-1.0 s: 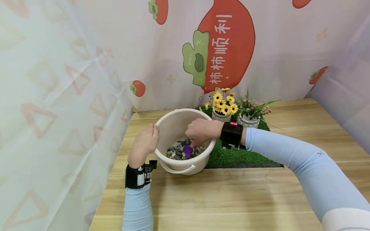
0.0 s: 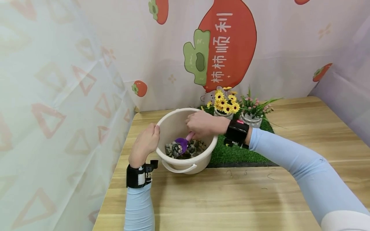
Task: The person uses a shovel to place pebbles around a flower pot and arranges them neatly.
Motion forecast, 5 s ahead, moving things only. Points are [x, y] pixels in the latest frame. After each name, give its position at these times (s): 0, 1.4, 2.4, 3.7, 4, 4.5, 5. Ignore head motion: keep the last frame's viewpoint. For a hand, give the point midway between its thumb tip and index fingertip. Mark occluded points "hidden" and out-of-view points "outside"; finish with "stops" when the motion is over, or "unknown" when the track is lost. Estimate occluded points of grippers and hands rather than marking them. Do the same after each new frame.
purple shovel with pink handle: [184, 142] [183, 132] [200, 117] [222, 108] [224, 110] [225, 118] [224, 124]
scoopful of mixed pebbles: [173, 149] [169, 134] [185, 116] [207, 106] [210, 108] [213, 114] [216, 119]
right hand: [190, 136] [193, 134] [211, 121] [230, 112] [231, 115] [231, 123] [230, 130]

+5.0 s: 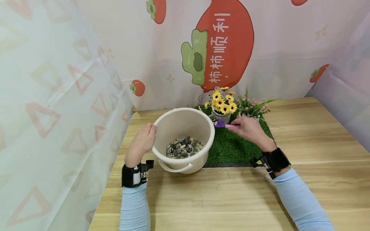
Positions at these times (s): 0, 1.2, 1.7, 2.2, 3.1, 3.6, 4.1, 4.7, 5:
purple shovel with pink handle: [221, 124] [220, 127] [227, 125] [233, 124] [238, 123] [238, 123] [239, 125] [232, 112] [232, 108]
scoopful of mixed pebbles: [213, 119] hidden [221, 129] stops
right hand: [227, 130] [227, 131] [236, 130] [243, 129] [250, 125] [250, 125] [251, 124] [245, 113] [245, 110]

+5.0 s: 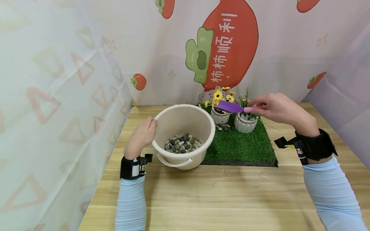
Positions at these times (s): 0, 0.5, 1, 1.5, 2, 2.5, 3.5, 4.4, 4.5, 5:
purple shovel with pink handle: [234, 108] [227, 106] [217, 109] [208, 116] [202, 121] [199, 127] [195, 135] [187, 138] stops
right hand: [247, 111] [240, 110] [232, 111] [222, 117] [214, 120] [208, 124] [199, 126] [192, 132] stops

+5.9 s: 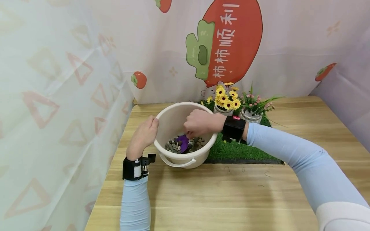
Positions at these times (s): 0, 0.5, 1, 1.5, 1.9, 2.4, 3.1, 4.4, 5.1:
purple shovel with pink handle: [184, 141] [183, 137] [182, 136] [181, 134] [182, 127] [187, 120] [201, 111] [232, 110] [243, 118]
scoopful of mixed pebbles: [173, 146] [170, 141] [170, 139] [167, 137] [168, 129] [174, 120] [187, 111] [218, 108] [230, 115]
right hand: [188, 134] [186, 134] [187, 133] [186, 132] [189, 126] [193, 120] [210, 113] [241, 113] [250, 121]

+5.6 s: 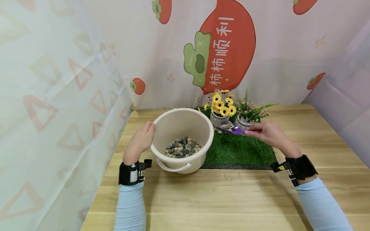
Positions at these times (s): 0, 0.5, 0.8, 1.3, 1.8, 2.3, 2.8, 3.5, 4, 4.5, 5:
purple shovel with pink handle: [238, 132] [238, 130] [236, 127] [241, 127] [246, 129] [249, 129] [249, 131] [243, 121] [242, 114] [234, 106] [225, 109]
scoopful of mixed pebbles: [227, 127] [231, 126] [233, 125] [237, 127] [230, 127] stops
right hand: [245, 135] [245, 135] [246, 134] [252, 135] [257, 137] [262, 137] [262, 134] [258, 128] [254, 121] [251, 114] [241, 114]

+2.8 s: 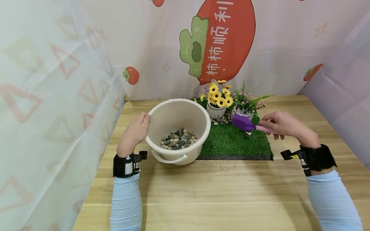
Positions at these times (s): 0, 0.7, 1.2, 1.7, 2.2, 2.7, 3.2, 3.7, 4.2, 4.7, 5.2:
purple shovel with pink handle: [246, 124] [240, 113] [240, 107] [232, 98] [222, 101] [215, 103] [212, 103] [200, 109] [194, 113] [188, 118] [186, 121]
right hand: [259, 127] [255, 121] [252, 114] [249, 107] [240, 106] [234, 106] [231, 105] [216, 109] [208, 108] [198, 112] [195, 113]

